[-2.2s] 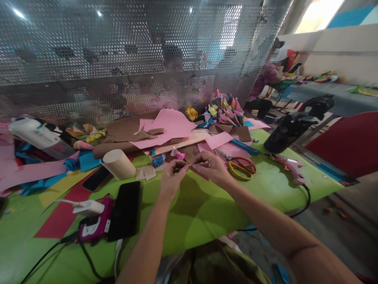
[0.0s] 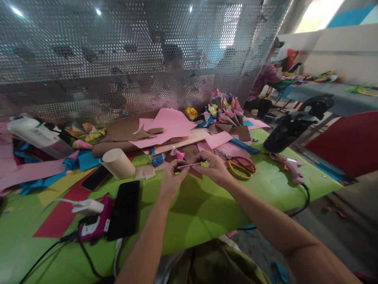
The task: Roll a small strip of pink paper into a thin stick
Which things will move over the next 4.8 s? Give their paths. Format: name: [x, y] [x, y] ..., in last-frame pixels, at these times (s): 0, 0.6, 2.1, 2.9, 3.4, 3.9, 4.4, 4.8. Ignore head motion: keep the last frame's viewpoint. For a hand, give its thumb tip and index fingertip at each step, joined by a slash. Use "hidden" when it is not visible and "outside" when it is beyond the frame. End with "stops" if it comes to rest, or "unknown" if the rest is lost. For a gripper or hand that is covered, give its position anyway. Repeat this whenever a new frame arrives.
left hand: [189, 167]/[187, 166] [189, 167]/[187, 166] [189, 167]/[186, 166] [188, 166]/[186, 166] [186, 165]/[185, 166] [185, 164]/[183, 165] [183, 162]/[181, 163] [183, 162]/[181, 162]

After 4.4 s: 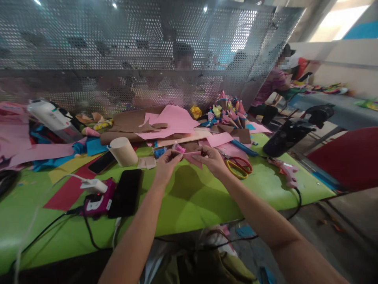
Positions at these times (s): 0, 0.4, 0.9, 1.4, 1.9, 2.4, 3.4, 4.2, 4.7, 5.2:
small pink paper strip: [193, 158] [189, 156] [188, 157] [182, 152] [189, 158] [191, 159] stops

